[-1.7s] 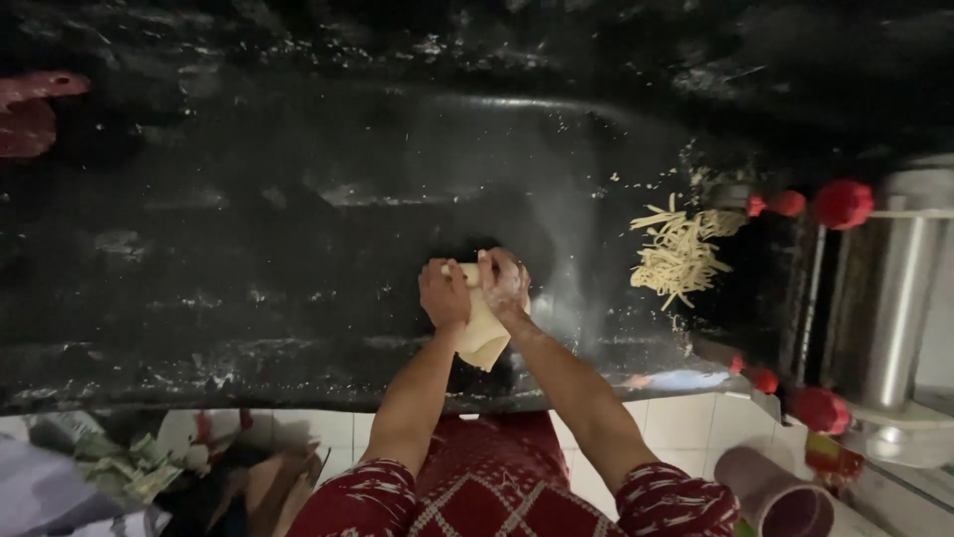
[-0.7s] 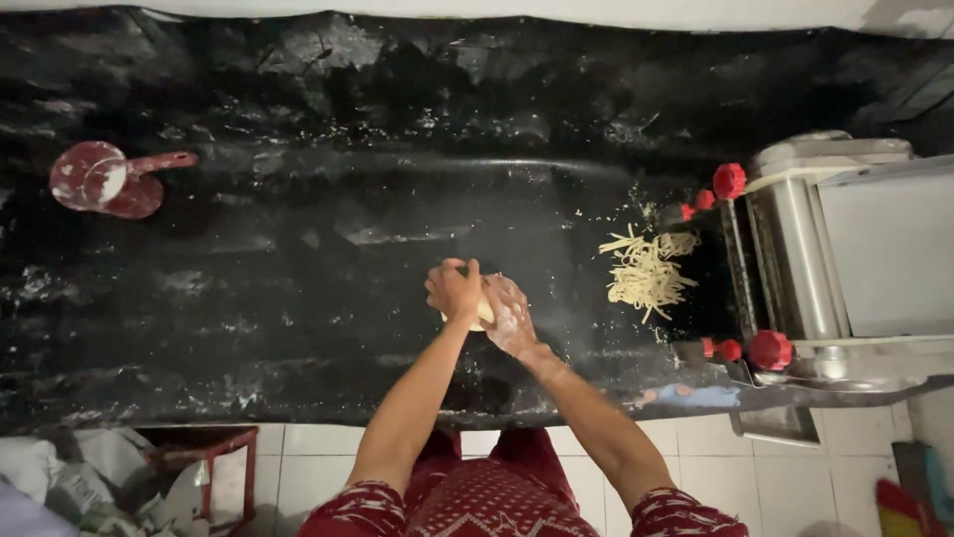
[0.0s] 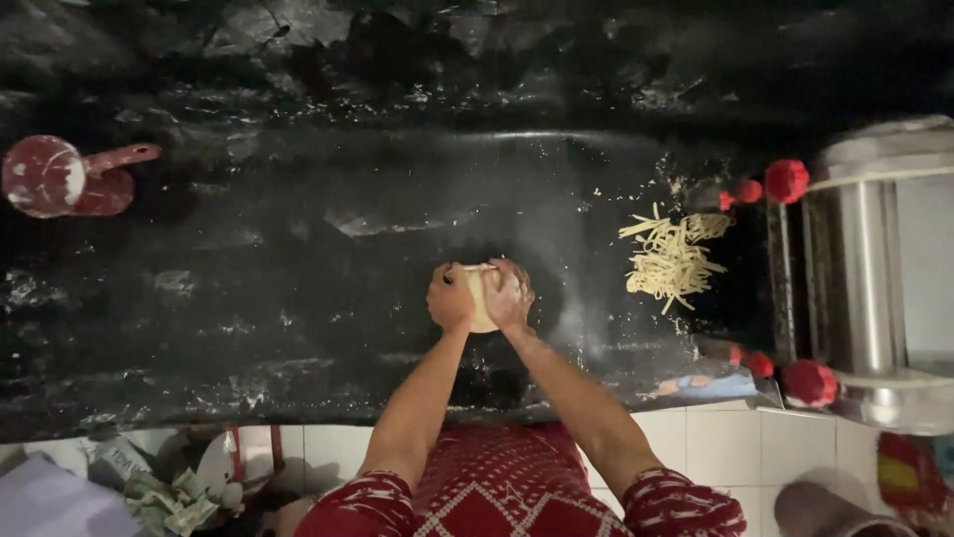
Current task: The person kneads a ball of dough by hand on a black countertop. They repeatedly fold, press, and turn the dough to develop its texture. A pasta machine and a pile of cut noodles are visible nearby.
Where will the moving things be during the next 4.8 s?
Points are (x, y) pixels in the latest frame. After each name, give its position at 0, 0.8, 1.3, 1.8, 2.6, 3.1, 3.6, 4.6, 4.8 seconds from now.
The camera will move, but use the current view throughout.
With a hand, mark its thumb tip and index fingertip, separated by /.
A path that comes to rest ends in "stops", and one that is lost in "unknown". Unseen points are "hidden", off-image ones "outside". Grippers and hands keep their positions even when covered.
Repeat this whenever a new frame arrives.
pale yellow lump of dough: (480, 298) (477, 282) (482, 301) (497, 322) (486, 297) (489, 303) (498, 339) (496, 333) (495, 328)
left hand: (455, 268)/(451, 270) (438, 241)/(452, 249) (494, 261)/(473, 256) (476, 297)/(474, 299) (454, 258)/(468, 274) (463, 258)/(470, 270) (491, 320)/(460, 319) (449, 300)/(457, 309) (446, 300)/(458, 312)
right hand: (484, 269)/(487, 263) (464, 233)/(475, 239) (501, 265)/(495, 267) (513, 302)/(510, 296) (492, 249)/(497, 256) (507, 248)/(504, 259) (517, 337)/(513, 324) (472, 318)/(476, 297) (475, 300)/(481, 290)

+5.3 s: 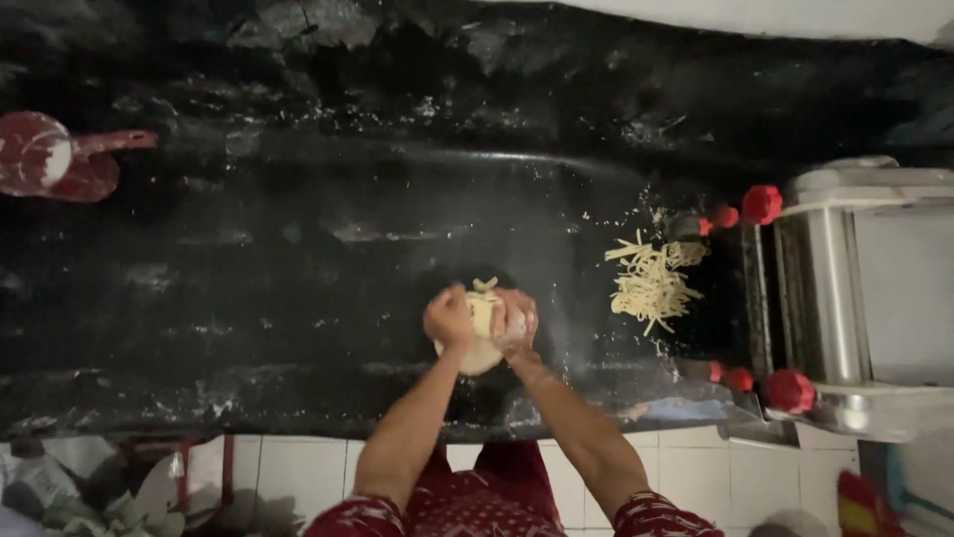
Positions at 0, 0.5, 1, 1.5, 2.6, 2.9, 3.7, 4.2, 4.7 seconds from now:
pale yellow lump of dough: (477, 330) (474, 311) (465, 307) (479, 298) (512, 261) (516, 256) (513, 253) (508, 254) (505, 261)
left hand: (458, 290)/(463, 298) (476, 269)/(455, 251) (448, 276)/(433, 271) (453, 239)/(451, 258) (539, 280)/(505, 235) (554, 249)/(528, 221) (495, 211)/(482, 221) (516, 242)/(485, 232) (496, 226)/(481, 228)
right hand: (494, 299)/(494, 291) (486, 281)/(483, 269) (473, 279)/(477, 269) (484, 247)/(491, 258) (534, 213)/(535, 222) (530, 217)/(534, 224) (518, 218)/(517, 222) (511, 238)/(516, 228) (510, 232)/(506, 240)

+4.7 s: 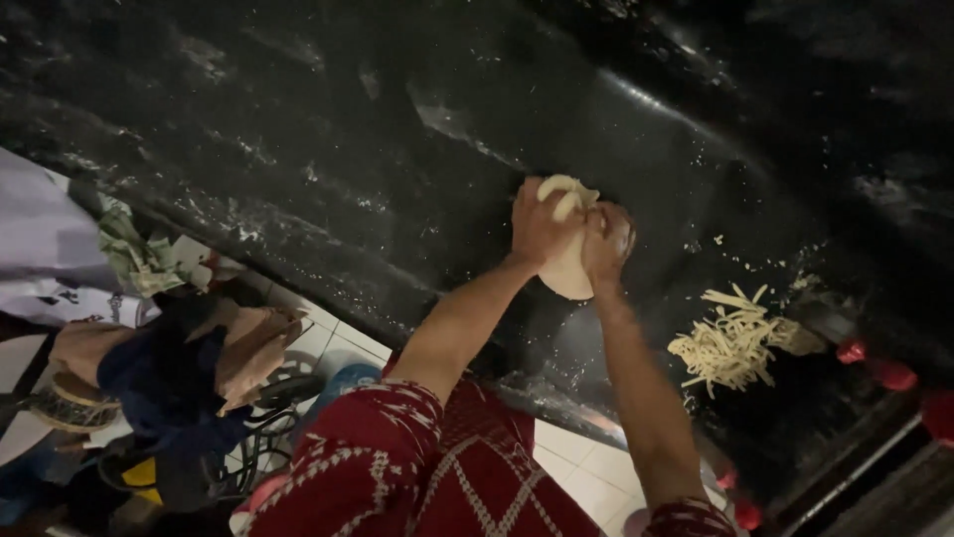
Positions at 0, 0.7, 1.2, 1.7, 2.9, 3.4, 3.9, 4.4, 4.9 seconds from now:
pale yellow lump of dough: (568, 242) (534, 286) (558, 314) (552, 279) (556, 303) (565, 278) (567, 269) (564, 268) (568, 288)
left hand: (582, 201)/(564, 190) (555, 238)/(555, 225) (569, 315)/(561, 299) (577, 231)/(554, 243) (568, 262)/(555, 254) (608, 229)/(584, 243) (621, 212)/(593, 223) (621, 201)/(589, 219) (567, 266)/(580, 240)
right hand: (595, 209)/(586, 214) (535, 304)/(542, 316) (567, 326)/(576, 294) (590, 261)/(581, 265) (584, 295)/(585, 292) (597, 256)/(595, 252) (608, 233)/(612, 225) (617, 222)/(614, 222) (651, 237)/(620, 245)

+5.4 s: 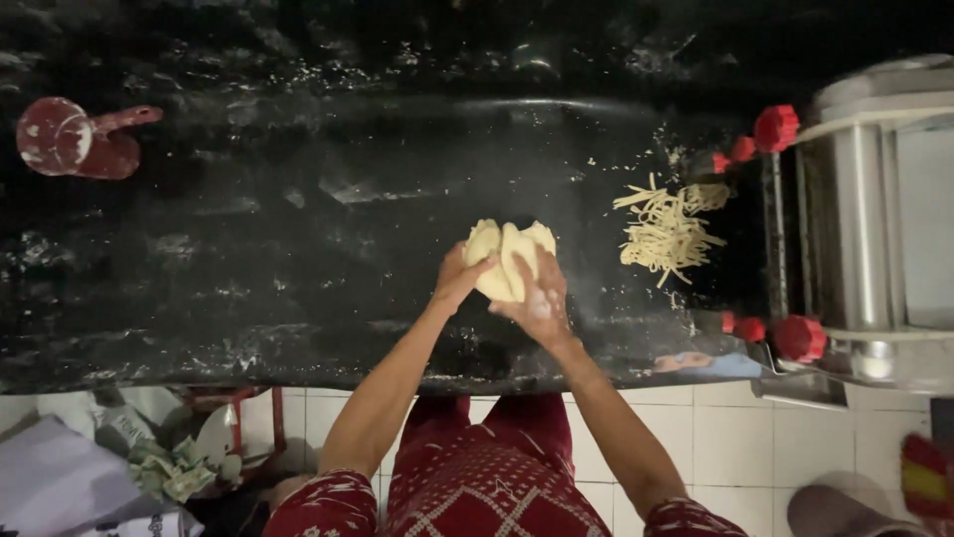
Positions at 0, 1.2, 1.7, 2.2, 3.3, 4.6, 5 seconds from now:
pale yellow lump of dough: (505, 260) (530, 247) (476, 243) (464, 233) (466, 242) (513, 250) (505, 252)
left hand: (499, 255)/(479, 244) (548, 267)/(507, 230) (472, 217)/(454, 231) (444, 198)/(435, 216) (448, 207)/(434, 212) (482, 223)/(486, 243) (467, 212)/(478, 233)
right hand: (491, 302)/(521, 250) (549, 251)/(545, 260) (488, 240)/(504, 243) (473, 217)/(482, 219) (481, 260)/(495, 257) (497, 197)/(515, 197) (477, 196)/(494, 183)

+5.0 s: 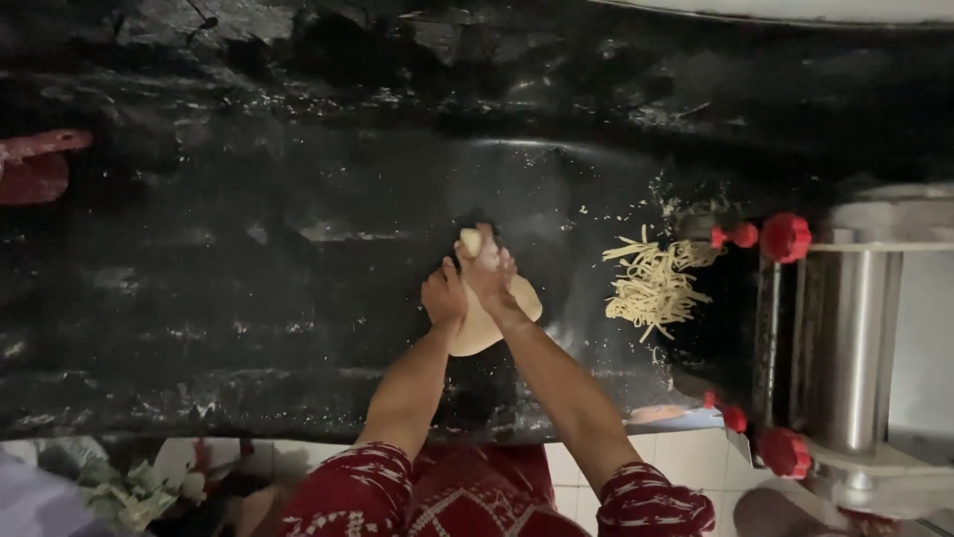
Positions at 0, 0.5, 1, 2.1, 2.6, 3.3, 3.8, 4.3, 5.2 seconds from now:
pale yellow lump of dough: (486, 303) (478, 325) (495, 337) (483, 322) (473, 318) (482, 320) (480, 325) (469, 321) (472, 319)
left hand: (446, 260)/(457, 278) (441, 279)/(447, 268) (512, 320)/(483, 314) (443, 296)/(448, 310) (438, 282)/(442, 298) (439, 277)/(446, 293) (428, 305)/(426, 308) (410, 288)/(423, 291) (421, 275)/(426, 293)
right hand: (458, 242)/(476, 226) (472, 327)/(472, 303) (473, 384)/(451, 378) (462, 297)/(463, 293) (454, 271)/(454, 273) (465, 250)/(465, 254) (461, 293)/(455, 284) (446, 285)/(449, 285) (447, 276)/(452, 279)

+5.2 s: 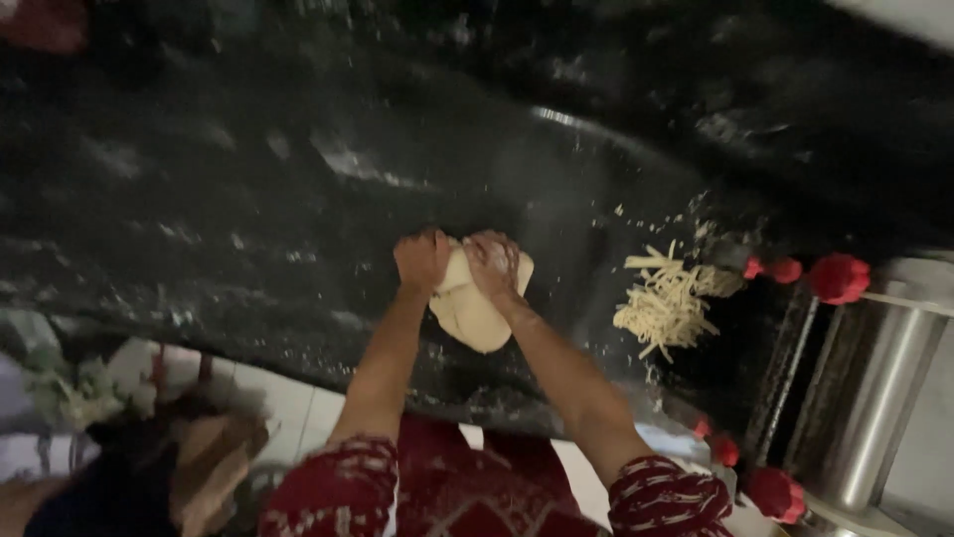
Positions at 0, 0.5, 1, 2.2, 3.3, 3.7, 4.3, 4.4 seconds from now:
pale yellow lump of dough: (477, 294) (480, 296) (476, 296) (465, 288) (461, 285) (418, 296) (427, 298) (435, 287)
left hand: (436, 236)/(436, 256) (432, 243)/(442, 259) (437, 223)/(437, 249) (469, 207)/(462, 228) (455, 209)/(458, 217) (461, 268)/(459, 270) (466, 287)/(463, 290) (476, 262)/(470, 265)
right hand: (464, 243)/(467, 248) (472, 246)/(465, 246) (460, 233)/(461, 240) (478, 218)/(476, 230) (466, 274)/(495, 254) (435, 308)/(443, 286) (448, 304)/(464, 277) (453, 302)/(483, 271)

